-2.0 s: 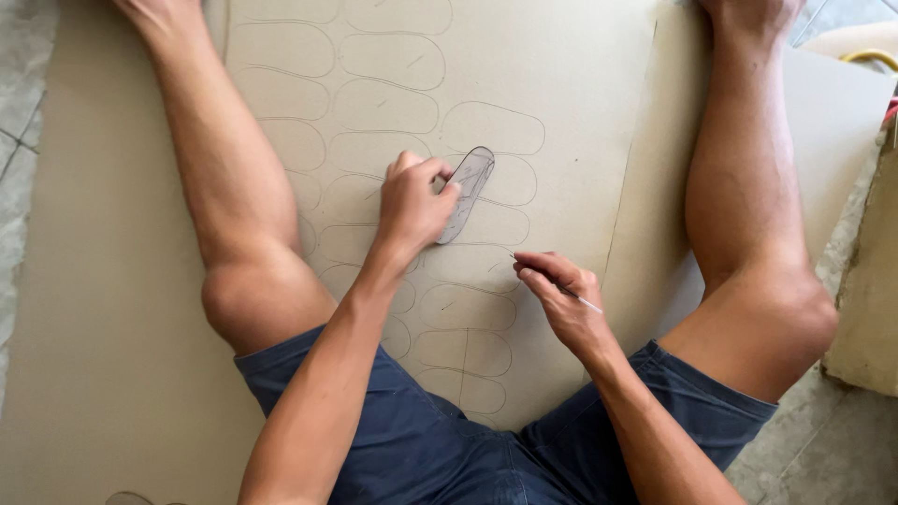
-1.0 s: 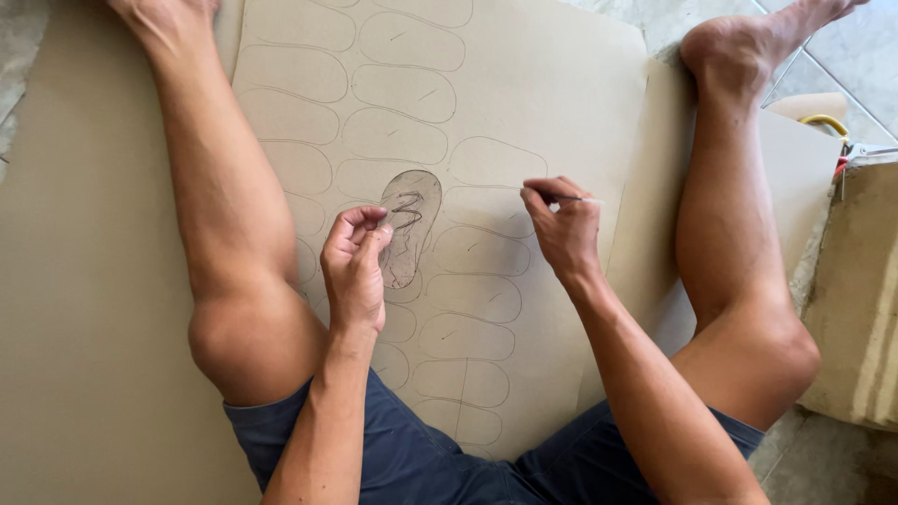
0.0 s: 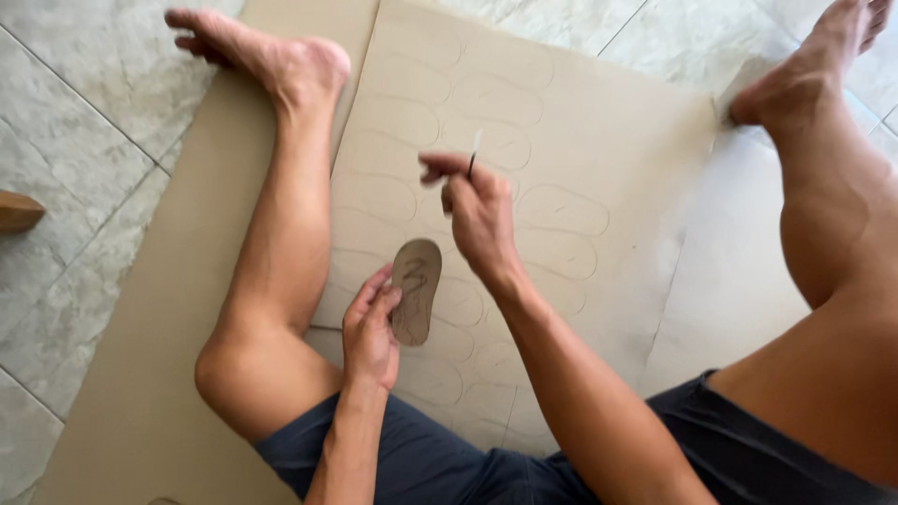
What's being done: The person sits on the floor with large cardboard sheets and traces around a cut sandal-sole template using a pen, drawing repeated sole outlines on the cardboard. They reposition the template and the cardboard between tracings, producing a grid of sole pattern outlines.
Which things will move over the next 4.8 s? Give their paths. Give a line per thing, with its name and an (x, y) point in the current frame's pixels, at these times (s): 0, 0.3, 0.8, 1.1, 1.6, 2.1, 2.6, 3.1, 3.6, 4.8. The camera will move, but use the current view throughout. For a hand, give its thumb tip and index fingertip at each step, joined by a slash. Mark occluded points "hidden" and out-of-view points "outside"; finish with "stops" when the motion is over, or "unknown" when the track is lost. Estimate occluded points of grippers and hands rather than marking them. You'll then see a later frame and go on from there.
sandal-sole template: (415, 290) (497, 292) (633, 273) (612, 192) (582, 178) (577, 180) (576, 183) (572, 181) hidden (564, 189)
thin pen: (473, 157) (534, 229) (696, 253) (685, 215) (644, 183) (629, 182) (626, 183) (613, 145) (518, 153) (535, 192)
left hand: (399, 281)/(397, 254) (479, 277)/(479, 253) (634, 247)/(641, 236) (566, 178)/(554, 147) (555, 168)/(544, 146) (554, 171)/(542, 151) (566, 180)/(567, 158) (598, 223)/(598, 179) (598, 231)/(597, 186) (597, 200)/(600, 207)
right hand: (454, 177)/(426, 157) (523, 237)/(516, 243) (663, 265)/(657, 255) (646, 206)/(654, 205) (609, 182)/(624, 174) (607, 184)/(619, 179) (609, 183)/(619, 178) (582, 150)/(565, 152) (532, 166)/(553, 174) (521, 225)/(527, 186)

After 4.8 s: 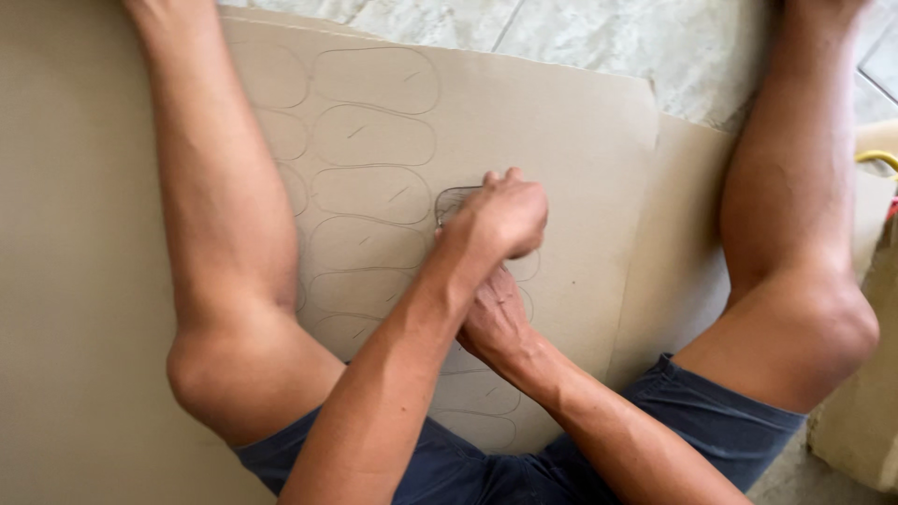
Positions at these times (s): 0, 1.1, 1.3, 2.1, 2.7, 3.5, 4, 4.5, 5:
sandal-sole template: (480, 210) (492, 151) (496, 154) (497, 155) (494, 153) (494, 155) stops
thin pen: (441, 231) (578, 152) (575, 155) (569, 163) (567, 170) (575, 166) (442, 125) (531, 123) (495, 279)
left hand: (519, 223)/(526, 224) (439, 166)/(424, 124) (463, 166)/(439, 133) (467, 159)/(442, 124) (463, 158)/(439, 126) (514, 200)/(529, 146) (515, 212)/(524, 171) (519, 220)/(527, 164) (522, 192)/(537, 185)
right hand: (431, 276)/(430, 226) (534, 160)/(540, 147) (535, 157)/(555, 134) (532, 160)/(548, 133) (531, 157)/(546, 132) (543, 145)/(548, 145) (442, 147)/(435, 159) (511, 121)/(505, 129) (473, 246)/(459, 214)

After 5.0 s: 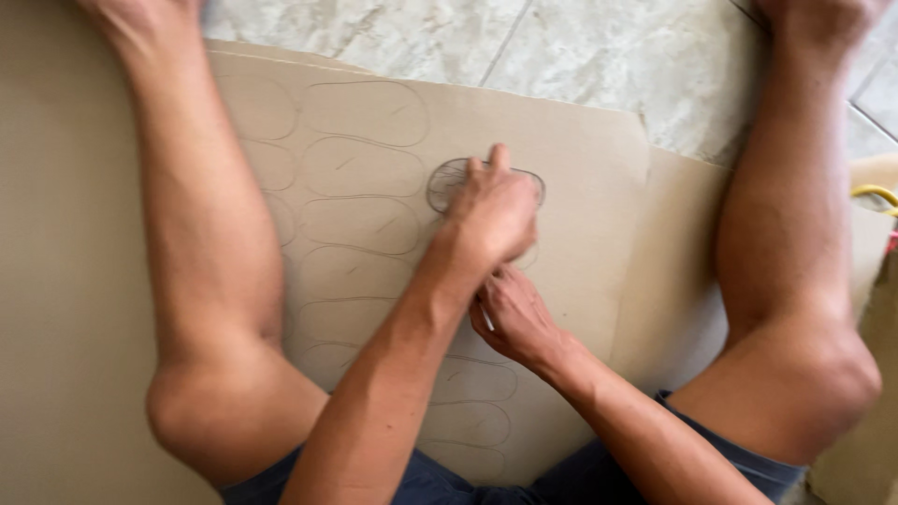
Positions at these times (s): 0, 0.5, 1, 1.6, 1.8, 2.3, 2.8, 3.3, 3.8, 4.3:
sandal-sole template: (485, 188) (486, 187) (488, 194) (492, 132) (493, 134) (492, 134) (490, 135) (484, 155) (489, 138) (490, 137)
thin pen: (484, 311) (536, 272) (597, 226) (560, 125) (569, 127) (568, 132) (584, 81) (408, 95) (551, 99) (482, 263)
left hand: (513, 221)/(529, 214) (513, 208)/(529, 214) (485, 203)/(505, 173) (456, 129)/(425, 97) (460, 131)/(437, 104) (461, 132)/(436, 104) (533, 192)/(525, 132) (524, 201)/(527, 144) (506, 191)/(525, 142) (514, 186)/(529, 171)
right hand: (462, 277)/(448, 244) (450, 248)/(432, 201) (585, 197)/(566, 186) (526, 117)/(543, 99) (525, 120)/(544, 108) (522, 122)/(541, 106) (561, 52)/(541, 76) (419, 108)/(444, 130) (534, 95)/(524, 103) (444, 223)/(442, 159)

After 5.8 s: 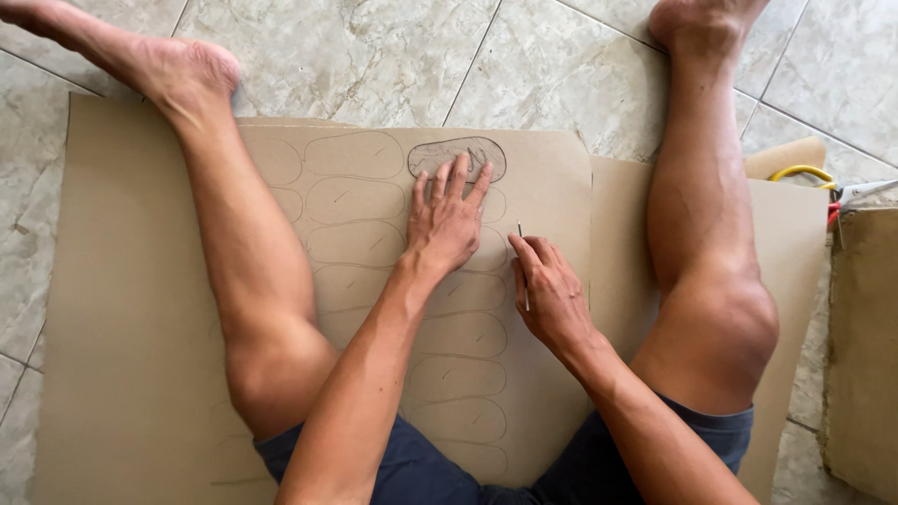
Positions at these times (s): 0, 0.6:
thin pen: (523, 268) (498, 242)
left hand: (493, 197)/(503, 142) (490, 218)/(484, 161)

